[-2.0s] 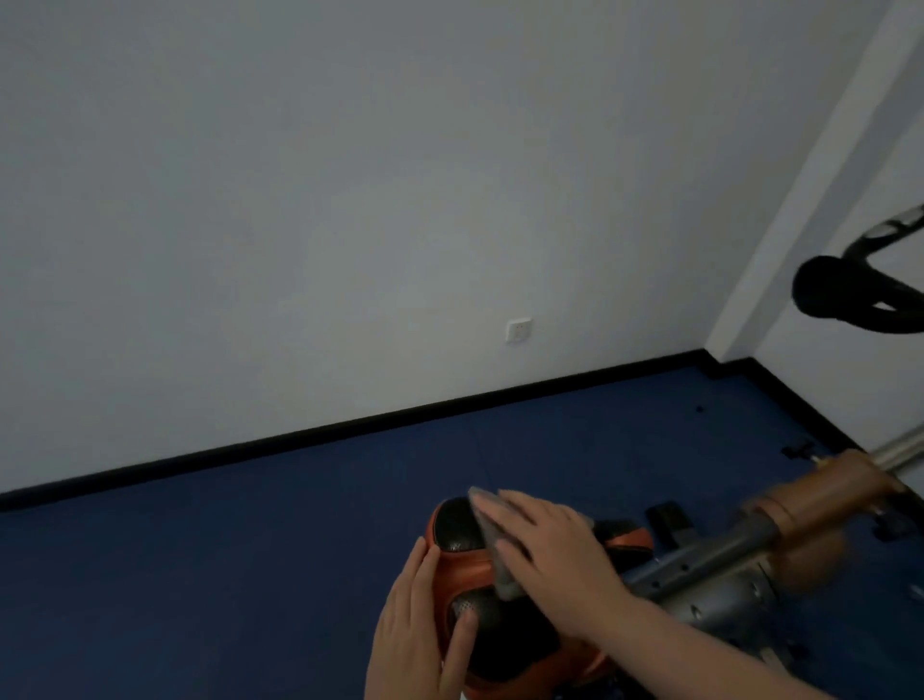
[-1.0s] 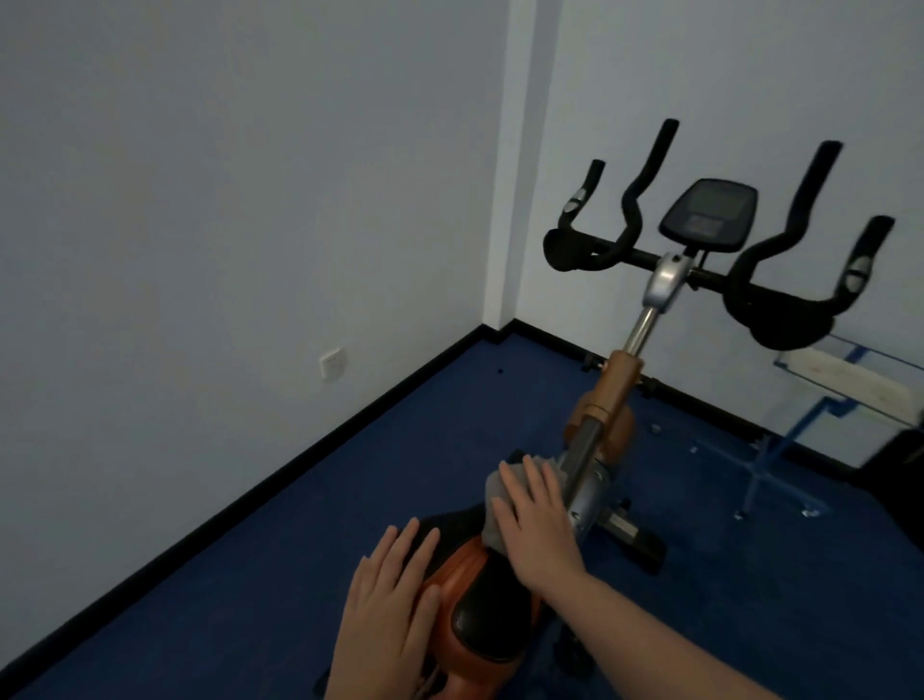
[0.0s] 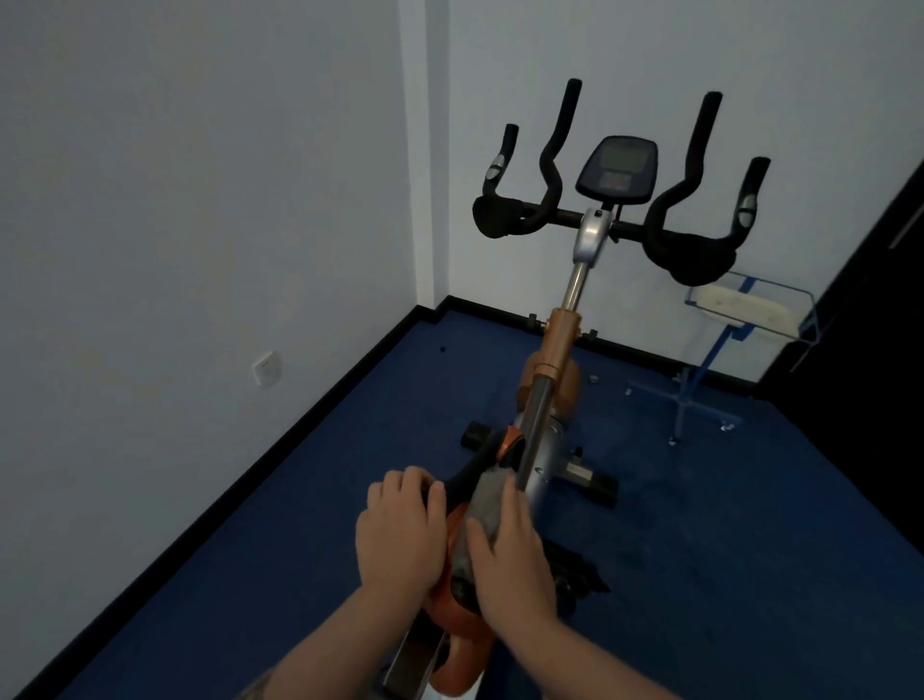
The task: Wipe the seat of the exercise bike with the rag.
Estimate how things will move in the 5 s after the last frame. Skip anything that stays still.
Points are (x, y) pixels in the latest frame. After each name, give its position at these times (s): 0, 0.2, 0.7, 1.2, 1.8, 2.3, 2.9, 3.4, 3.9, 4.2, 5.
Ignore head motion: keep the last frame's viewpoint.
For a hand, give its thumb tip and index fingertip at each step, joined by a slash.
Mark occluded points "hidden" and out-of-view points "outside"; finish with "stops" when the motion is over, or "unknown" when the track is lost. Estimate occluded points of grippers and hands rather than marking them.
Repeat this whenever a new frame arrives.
gray rag: (488, 514) (486, 540) (490, 501) (497, 482) (489, 494) (490, 501) (494, 445) (478, 471) (470, 478) (464, 502) (421, 563)
left hand: (437, 481)/(436, 489) (429, 481)/(435, 493) (427, 482)/(435, 492) (429, 482)/(437, 491) (426, 483)/(435, 491) (427, 482)/(436, 493) (422, 485)/(432, 489) (382, 501)/(395, 501) (395, 530)/(357, 537) (435, 565)/(375, 571) (473, 575)/(408, 580)
right hand: (472, 511)/(511, 463) (462, 555)/(520, 501) (472, 511)/(512, 470) (486, 483)/(529, 463) (474, 499)/(521, 465) (474, 510)/(519, 475) (483, 436)/(490, 417) (468, 455)/(461, 462) (461, 465)/(459, 465) (448, 498)/(405, 489) (380, 570)/(378, 594)

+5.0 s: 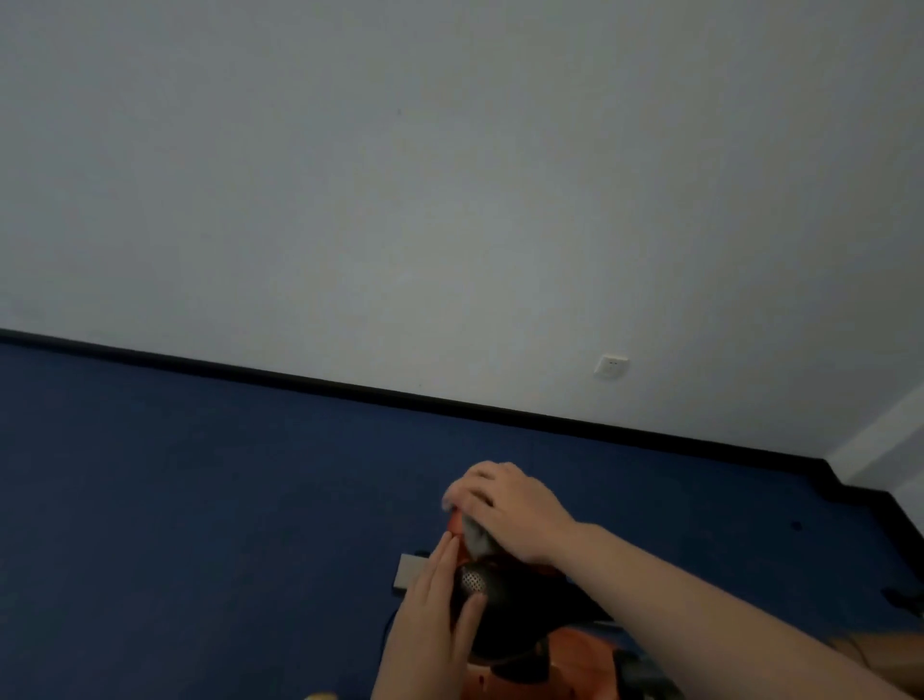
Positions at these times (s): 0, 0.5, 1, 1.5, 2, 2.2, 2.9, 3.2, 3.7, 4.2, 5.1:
gray rag: (479, 531) (474, 534) (482, 526) (537, 535) (601, 579) (618, 563) (538, 559) (504, 563) (513, 592) (558, 579) (606, 584)
left hand: (484, 582)/(455, 515) (482, 604)/(459, 544) (481, 608)/(467, 556) (467, 592)/(470, 558) (530, 520)/(547, 489) (535, 510)/(553, 496) (523, 494)/(548, 502) (521, 495)/(546, 502) (520, 496)/(545, 503) (518, 494)/(543, 504) (515, 488)/(538, 494)
right hand: (457, 492)/(446, 507) (447, 528)/(437, 525) (473, 509)/(455, 493) (537, 510)/(527, 485) (606, 551)/(612, 540) (626, 539)/(662, 542) (498, 533)/(569, 551) (457, 547)/(534, 552) (505, 570)/(575, 617) (544, 563)/(615, 607) (628, 551)/(619, 531)

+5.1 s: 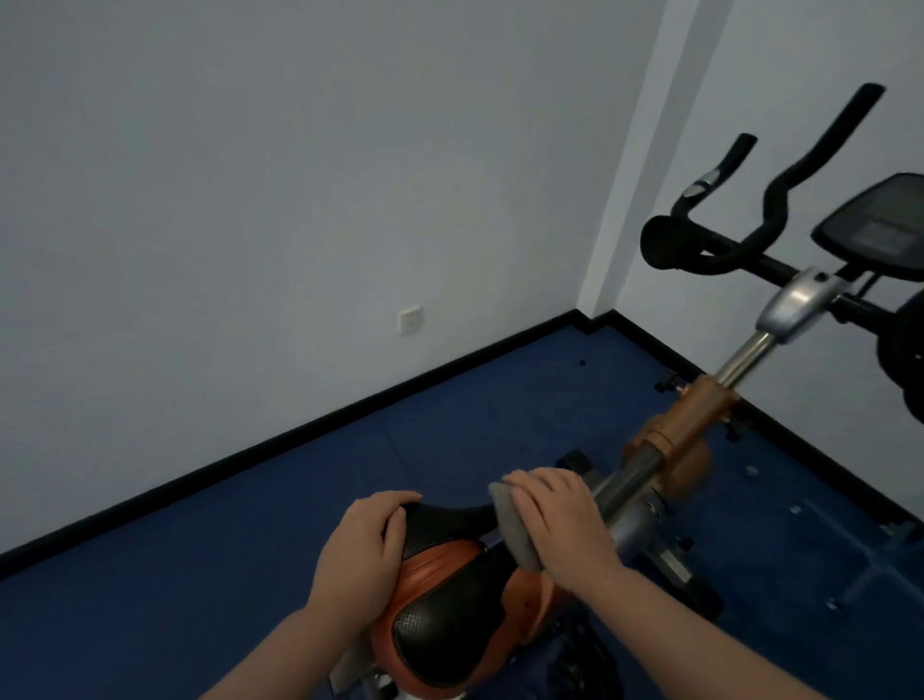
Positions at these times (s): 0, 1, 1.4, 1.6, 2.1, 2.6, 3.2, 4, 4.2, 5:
gray rag: (517, 525) (497, 504) (505, 509) (454, 531) (400, 542) (367, 576) (380, 545) (391, 541) (479, 523) (498, 524)
left hand: (401, 507)/(424, 497) (407, 542)/(393, 500) (407, 536)/(397, 498) (407, 545)/(378, 506) (421, 608)/(346, 585) (420, 608)/(345, 580) (420, 630)/(358, 596) (418, 633)/(361, 554) (395, 612)/(369, 535) (407, 539)/(423, 484)
right hand: (519, 488)/(502, 474) (500, 481)/(501, 488) (495, 479)/(503, 499) (447, 509)/(442, 503) (379, 542)/(368, 501) (351, 593)/(335, 578) (365, 550)/(345, 540) (374, 550)/(356, 513) (474, 522)/(479, 513) (459, 553)/(505, 506)

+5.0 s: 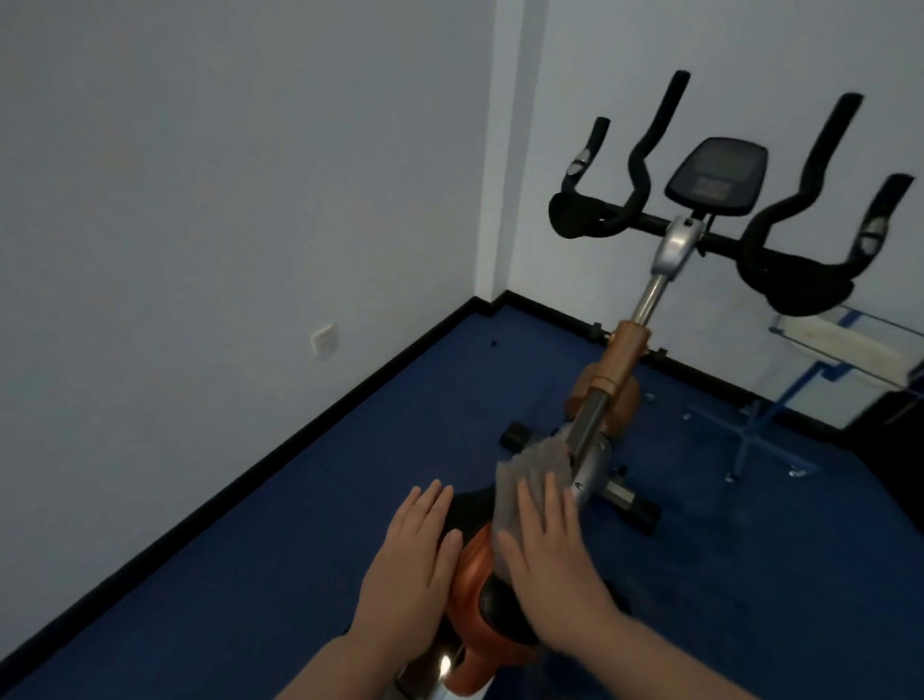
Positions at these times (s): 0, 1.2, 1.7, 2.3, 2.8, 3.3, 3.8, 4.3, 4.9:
gray rag: (527, 488) (540, 535) (527, 574) (513, 553) (511, 546) (511, 545) (511, 540) (518, 525) (534, 477)
left hand: (458, 528)/(450, 475) (445, 511)/(452, 497) (447, 510)/(456, 490) (452, 494)/(454, 496) (453, 494)/(463, 500) stops
right hand: (503, 525)/(526, 471) (532, 524)/(563, 496) (511, 573)/(562, 537) (470, 576)/(508, 516) (463, 581)/(495, 514) (499, 546)/(517, 498) (486, 550)/(516, 493) (506, 520)/(555, 477) (521, 468)/(575, 456)

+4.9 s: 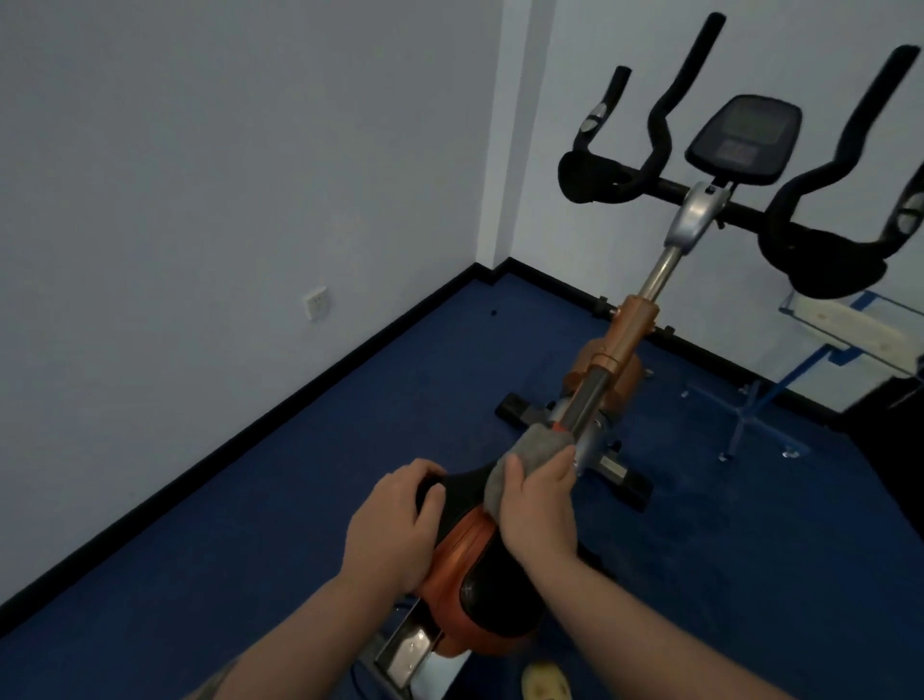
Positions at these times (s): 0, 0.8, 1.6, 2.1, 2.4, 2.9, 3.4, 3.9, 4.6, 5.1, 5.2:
gray rag: (527, 459) (485, 483) (414, 510) (384, 549) (422, 535) (432, 505) (442, 505) (508, 473) (513, 470) (497, 495) (510, 475)
left hand: (441, 482)/(451, 478) (410, 489)/(404, 480) (471, 580)/(394, 586) (474, 589)/(404, 596) (474, 588)/(399, 587) (437, 547)/(391, 514) (456, 540)/(390, 518) (477, 490)/(451, 450) (430, 476)/(441, 457) (426, 477)/(444, 463) (426, 478)/(444, 464)
right hand: (514, 449)/(571, 438) (462, 475)/(449, 466) (392, 498)/(377, 510) (348, 550)/(380, 568) (405, 533)/(366, 522) (406, 485)/(386, 480) (419, 490)/(404, 480) (484, 481)/(482, 479) (484, 487)/(505, 428) (467, 529)/(500, 468) (480, 501)/(520, 449)

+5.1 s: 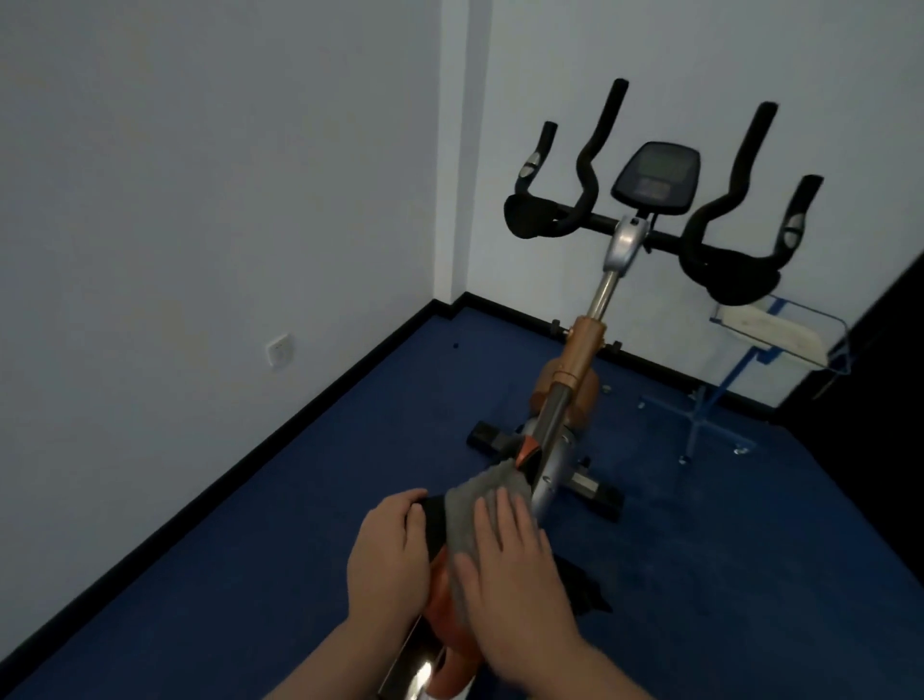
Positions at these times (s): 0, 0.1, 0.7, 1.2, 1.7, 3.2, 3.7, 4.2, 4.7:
gray rag: (481, 509) (490, 490) (495, 543) (486, 551) (481, 538) (483, 492) (447, 516) (413, 570) (428, 581)
left hand: (412, 501)/(428, 486) (412, 502)/(428, 487) (412, 504)/(427, 488) (412, 506)/(427, 489) (412, 506)/(427, 490) (398, 513)/(396, 506) (436, 557)/(370, 549) (466, 588)/(384, 609) (474, 588)/(408, 593)
right hand: (456, 545)/(481, 484) (465, 517)/(497, 465) (466, 560)/(517, 505) (445, 594)/(483, 523) (448, 595)/(471, 520) (470, 473)/(455, 481) (421, 507)/(418, 505) (395, 578)/(361, 579) (405, 598)/(380, 609)

